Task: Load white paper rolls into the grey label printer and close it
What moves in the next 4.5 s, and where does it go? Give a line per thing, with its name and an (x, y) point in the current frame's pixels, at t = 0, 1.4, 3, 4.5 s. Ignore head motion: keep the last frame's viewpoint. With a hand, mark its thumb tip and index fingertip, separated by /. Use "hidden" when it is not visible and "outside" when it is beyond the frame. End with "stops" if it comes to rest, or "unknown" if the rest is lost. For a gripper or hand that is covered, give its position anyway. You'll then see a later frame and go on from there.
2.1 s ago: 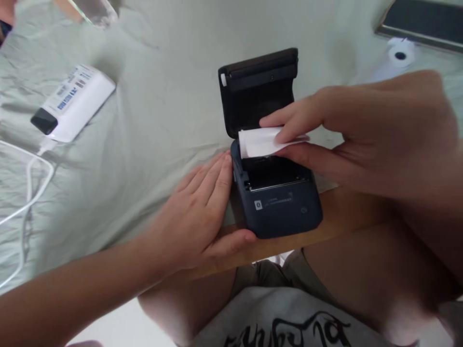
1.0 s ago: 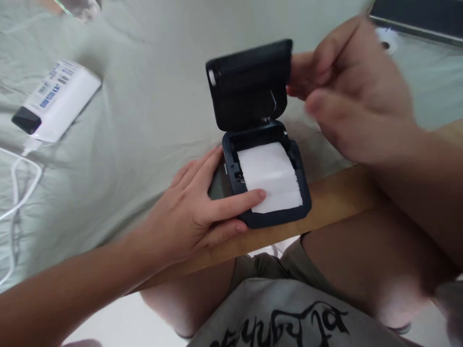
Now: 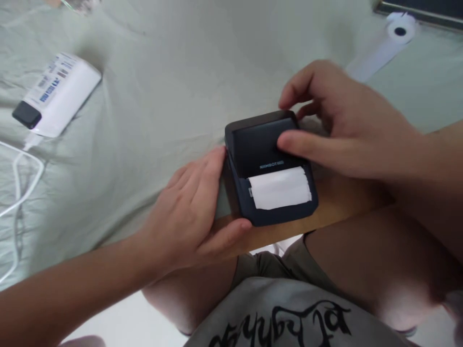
thin white paper roll with wide black core: (279, 188) (279, 188) outside hidden
left hand: (244, 221)/(235, 147) (253, 252)/(239, 153) (236, 224)/(229, 142) (239, 219)/(233, 140)
right hand: (271, 137)/(273, 115) (269, 164)/(249, 112) (346, 9)/(301, 6) unknown

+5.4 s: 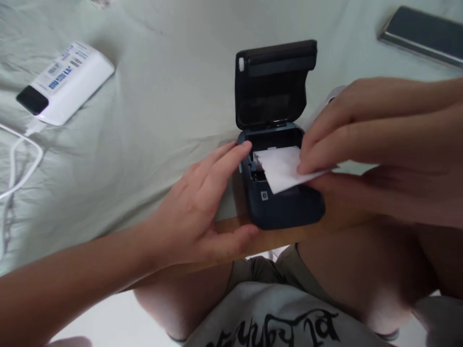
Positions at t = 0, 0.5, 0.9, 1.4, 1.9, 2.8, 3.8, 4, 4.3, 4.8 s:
white paper roll with narrow core: (282, 166) (277, 173) (287, 198) (289, 197) (289, 197) (289, 197) (419, 56) (462, 8) (424, 47) (419, 55)
left hand: (252, 225)/(252, 150) (244, 240)/(278, 206) (245, 235)/(277, 208) (239, 226)/(254, 160) (246, 234)/(244, 153) (243, 216)/(242, 144) (254, 242)/(242, 152) (251, 235)/(244, 152) stops
right hand: (308, 159)/(287, 172) (303, 114)/(289, 60) unknown

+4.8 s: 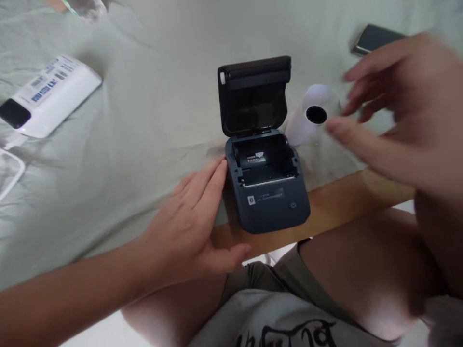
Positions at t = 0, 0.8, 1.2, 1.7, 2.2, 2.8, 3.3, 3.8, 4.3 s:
thin white paper roll with wide black core: (308, 117) (309, 131) (308, 137) (311, 132) (315, 122) (261, 148) (267, 173) (276, 198) (275, 198)
white paper roll with narrow core: (383, 69) (375, 81) stops
left hand: (241, 241)/(233, 158) (242, 243)/(231, 159) (240, 238)/(231, 159) (237, 238)/(231, 158) (240, 241)/(230, 159) (243, 243)/(232, 157) (238, 237)/(264, 194) (234, 231)/(262, 204) (233, 229)/(249, 174)
right hand: (320, 125)/(323, 82) (294, 154)/(291, 129) (294, 156)/(284, 119) (304, 150)/(287, 112) (297, 141)/(308, 94) (257, 149)/(260, 150) (275, 198)/(275, 195) (319, 100)/(306, 101) (263, 167)/(258, 143)

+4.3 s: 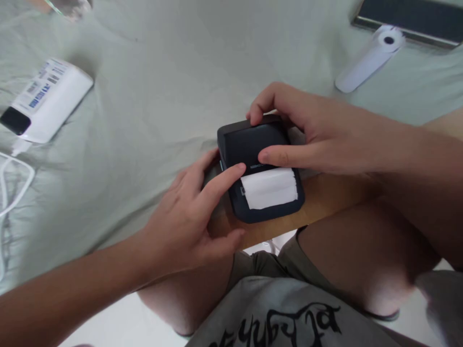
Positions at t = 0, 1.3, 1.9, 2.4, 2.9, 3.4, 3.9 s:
thin white paper roll with wide black core: (270, 188) (270, 188) (270, 188) (260, 156) (392, 25) (319, 84) (315, 100)
left hand: (232, 220)/(243, 165) (212, 201)/(231, 150) (222, 202)/(233, 158) (218, 195)/(230, 153) (216, 193)/(228, 154) (217, 192)/(228, 153) (218, 197)/(230, 155)
right hand: (256, 157)/(252, 133) (269, 168)/(249, 103) (267, 99)/(255, 77) (267, 146)/(252, 140) (331, 61)/outside (294, 112)/(299, 86) (347, 70)/(374, 15)

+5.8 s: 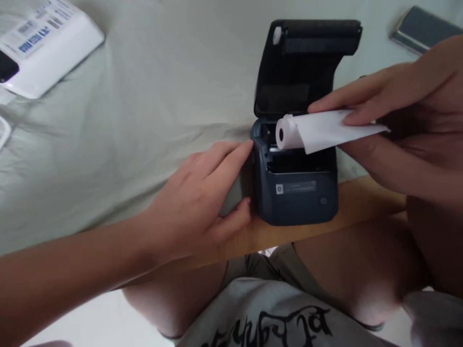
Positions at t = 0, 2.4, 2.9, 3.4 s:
left hand: (235, 193)/(256, 150) (240, 211)/(262, 142) (244, 219)/(260, 149) (249, 221)/(265, 148)

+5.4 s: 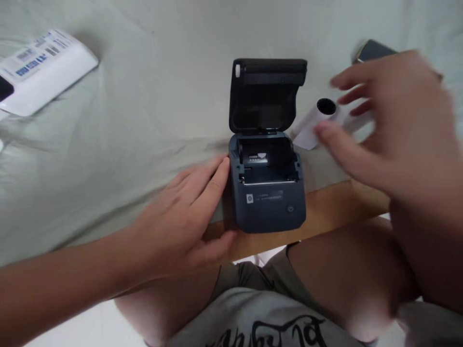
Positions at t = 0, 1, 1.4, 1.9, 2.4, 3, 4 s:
thin white paper roll with wide black core: (317, 121) (281, 139) (267, 147) (274, 177) (278, 199) stops
left hand: (225, 221)/(240, 156) (227, 223)/(243, 161) (225, 220)/(239, 162) (232, 225)/(266, 198) (227, 223)/(264, 198) (220, 215)/(250, 172) (235, 228)/(234, 162)

